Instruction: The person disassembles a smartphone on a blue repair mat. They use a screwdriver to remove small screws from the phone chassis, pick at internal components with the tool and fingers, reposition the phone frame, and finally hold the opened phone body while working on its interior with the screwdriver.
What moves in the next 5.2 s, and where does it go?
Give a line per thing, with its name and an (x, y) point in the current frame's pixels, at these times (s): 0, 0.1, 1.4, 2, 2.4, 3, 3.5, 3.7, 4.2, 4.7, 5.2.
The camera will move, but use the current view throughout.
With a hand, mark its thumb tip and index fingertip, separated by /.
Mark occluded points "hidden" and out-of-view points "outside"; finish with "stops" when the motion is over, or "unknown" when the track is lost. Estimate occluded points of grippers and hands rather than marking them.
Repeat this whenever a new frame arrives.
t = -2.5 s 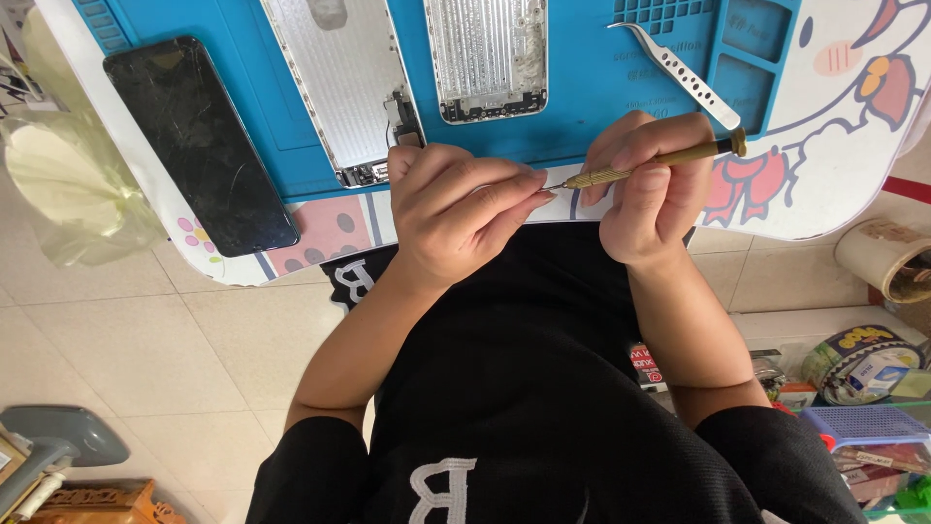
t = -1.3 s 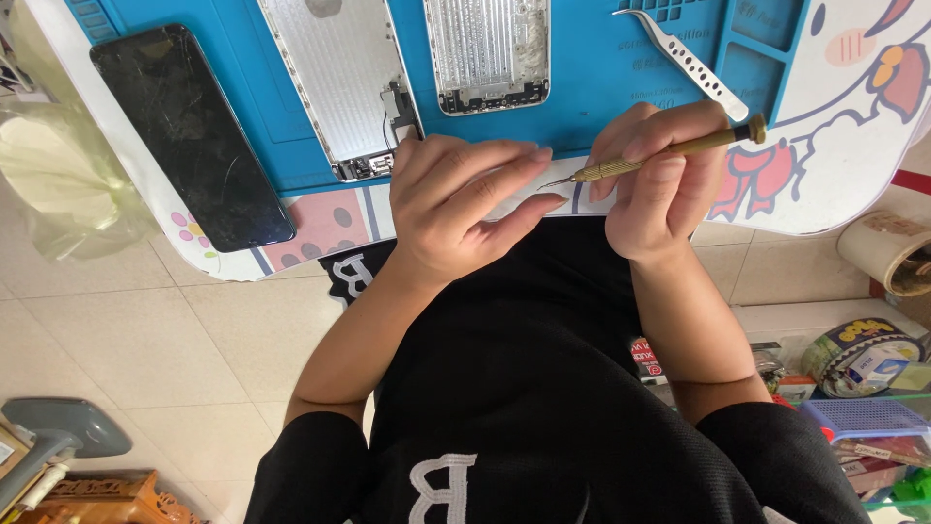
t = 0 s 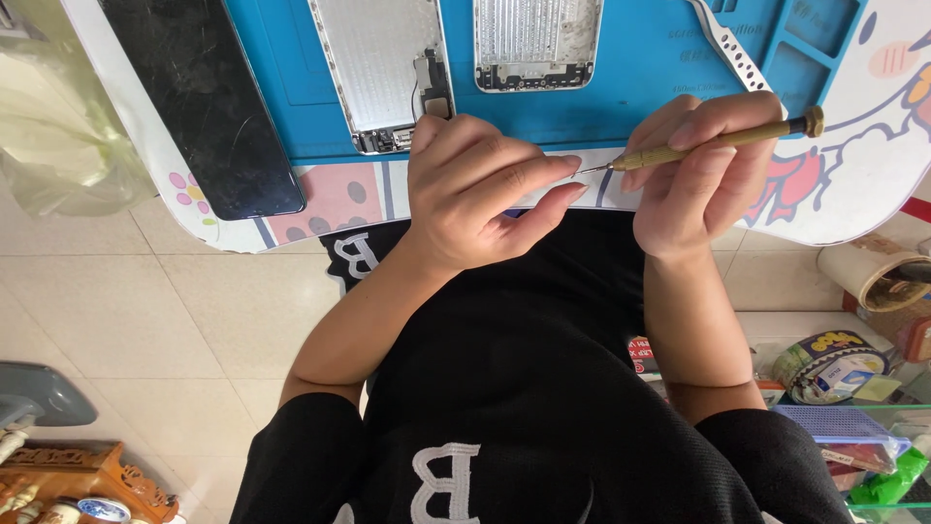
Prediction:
gold precision screwdriver: (706, 144) (706, 145) (702, 147) (659, 142) (655, 141) (643, 134) (642, 132) (638, 131) (636, 128) (633, 130) (641, 130)
left hand: (581, 183)/(568, 164) (576, 178)/(568, 164) (573, 174)/(562, 168) (527, 179)/(505, 180) (519, 176)/(502, 172) (531, 176)/(508, 161) (522, 191)/(467, 141) (514, 171)/(494, 155) (520, 170)/(504, 162) (521, 171)/(505, 162) (527, 178)/(481, 132)
right hand: (722, 152)/(697, 133) (721, 152)/(697, 133) (714, 155)/(690, 132) (677, 151)/(650, 134) (675, 156)/(647, 127) (648, 151)/(631, 125) (652, 140)/(630, 120) (646, 138)/(626, 122) (641, 134)/(622, 119) (638, 133)/(620, 118) (647, 135)/(627, 119)

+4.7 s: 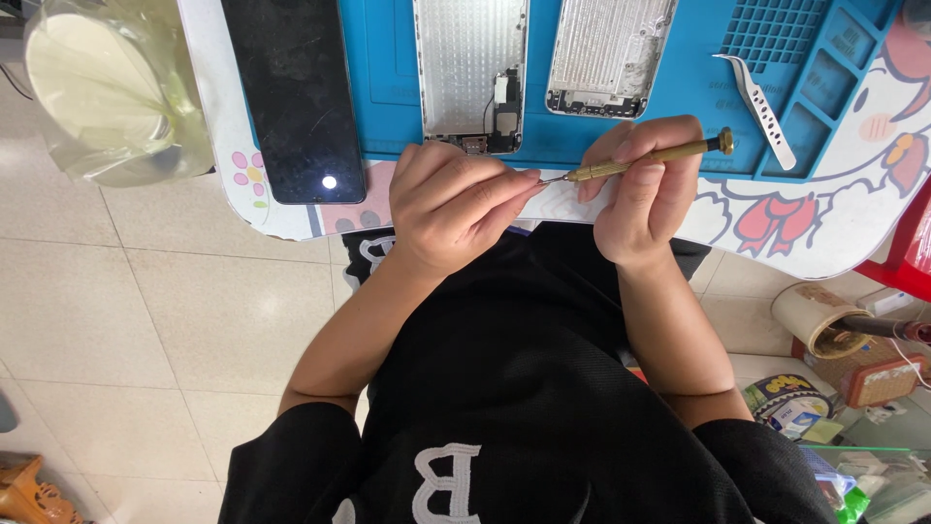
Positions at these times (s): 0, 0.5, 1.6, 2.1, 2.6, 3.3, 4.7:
gold precision screwdriver: (643, 160) (650, 160) (564, 145) (557, 151) (551, 149) (549, 152) (551, 144)
left hand: (543, 185)/(534, 174) (547, 192)/(523, 145) (479, 167)/(472, 132) stops
right hand: (650, 162)/(630, 150) (657, 164)/(636, 151) (542, 160)/(553, 130) (528, 161)/(547, 133) (516, 157)/(540, 128) (513, 162)/(539, 133) (505, 163)/(543, 130)

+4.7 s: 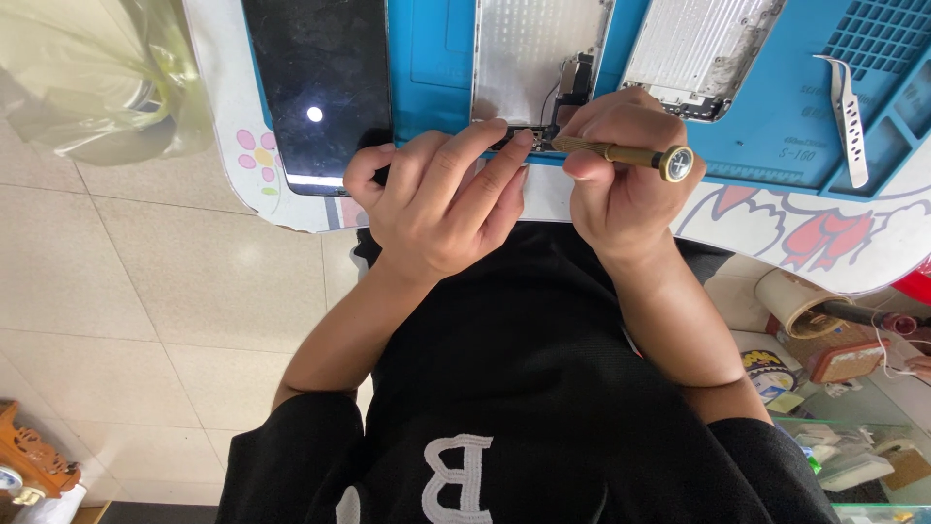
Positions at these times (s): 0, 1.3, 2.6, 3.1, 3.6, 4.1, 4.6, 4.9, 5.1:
gold precision screwdriver: (612, 151) (584, 166) (671, 107) (636, 140) (611, 165) (560, 187) hidden hidden hidden
left hand: (521, 162)/(521, 129) (519, 160)/(525, 136) (527, 165)/(524, 143) stops
right hand: (559, 171)/(600, 131) (534, 170)/(612, 130) (659, 116)/(646, 117) (606, 150)/(611, 123) (565, 164)/(594, 142) (590, 184)/(600, 180) (540, 193)/(602, 178) (541, 174)/(621, 186) (558, 206)/(610, 190)

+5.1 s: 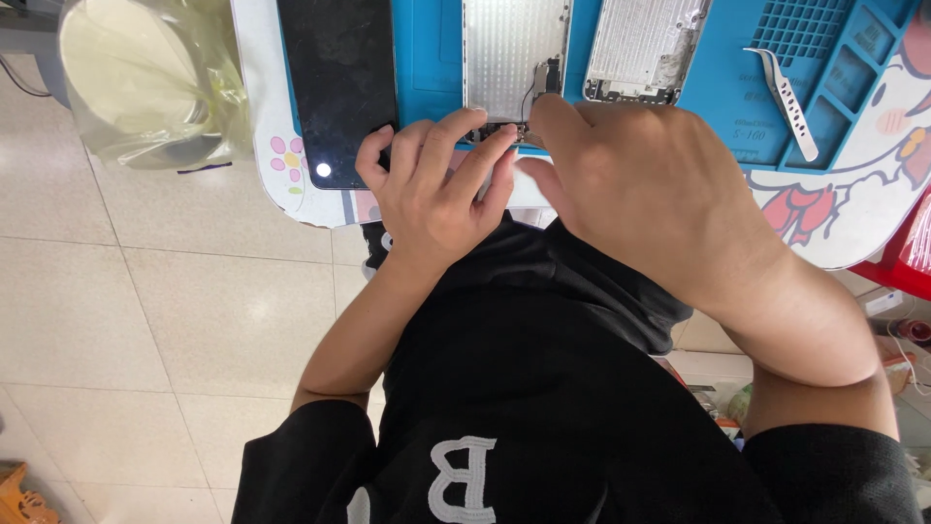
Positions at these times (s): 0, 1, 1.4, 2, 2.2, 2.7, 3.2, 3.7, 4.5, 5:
gold precision screwdriver: hidden (551, 144) (644, 129) (741, 113) (830, 148) (755, 147) (766, 143) (738, 150) (749, 156) (742, 160)
left hand: (511, 151)/(504, 132) (510, 151)/(506, 131) (509, 151)/(502, 134) (514, 152)/(507, 131) (518, 175)/(519, 160) (643, 167)/(667, 142) (639, 164)/(656, 141) (645, 155)/(651, 121) (647, 153)/(650, 132) (648, 155)/(645, 131)
right hand: (533, 164)/(572, 145) (539, 153)/(580, 138) (546, 145)/(562, 133) (717, 129)/(737, 114) (817, 146)/(821, 147) (760, 130)/(740, 136) (778, 129)/(754, 132) (755, 144)/(725, 140) (760, 161)/(733, 148) (750, 167)/(725, 154)

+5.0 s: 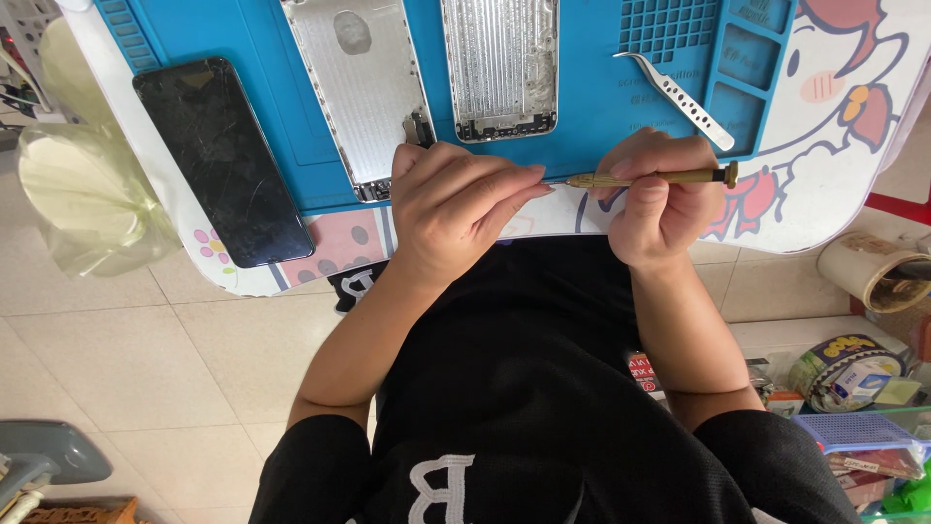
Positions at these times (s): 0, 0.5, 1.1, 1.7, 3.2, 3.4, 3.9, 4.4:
gold precision screwdriver: (647, 178) (647, 175) (645, 174) (644, 175) (428, 179) (426, 186) (424, 196) (421, 199)
left hand: (549, 188)/(532, 172) (555, 204)/(531, 157) (549, 192)/(532, 178) (550, 192)/(531, 173) (386, 225)/(390, 212) stops
right hand: (647, 189)/(637, 169) (647, 183)/(635, 163) (645, 181)/(635, 160) (645, 183)/(632, 161) (386, 181)/(397, 174) (378, 190)/(395, 175) (370, 199)/(391, 180) (369, 202)/(388, 182)

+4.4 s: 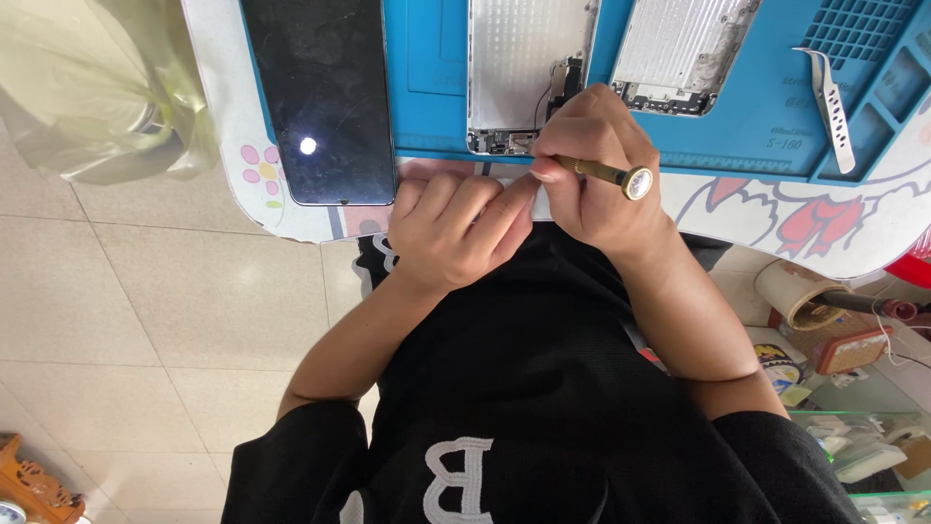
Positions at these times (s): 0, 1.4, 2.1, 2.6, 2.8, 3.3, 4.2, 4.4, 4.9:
gold precision screwdriver: (589, 167) (551, 190) hidden hidden hidden hidden (670, 287) (684, 271) (704, 269)
silver phone chassis: (692, 22) (692, 22) (692, 22) (692, 22) (692, 22) (692, 22) (692, 22) (692, 22) outside
left hand: (522, 185)/(529, 172) (541, 179)/(537, 159) (548, 201)/(506, 137) (546, 210)/(488, 202) (543, 208)/(482, 196) (549, 217)/(493, 203) (567, 256)/(544, 249) (584, 255)/(585, 233) (651, 187)/(677, 133)
right hand: (522, 159)/(547, 140) (522, 195)/(543, 123) (560, 206)/(538, 174) (558, 189)/(556, 169) (561, 184)/(567, 168) (574, 204)/(587, 208) (683, 304)/(646, 277) (677, 292)/(659, 256) (697, 278)/(665, 292)

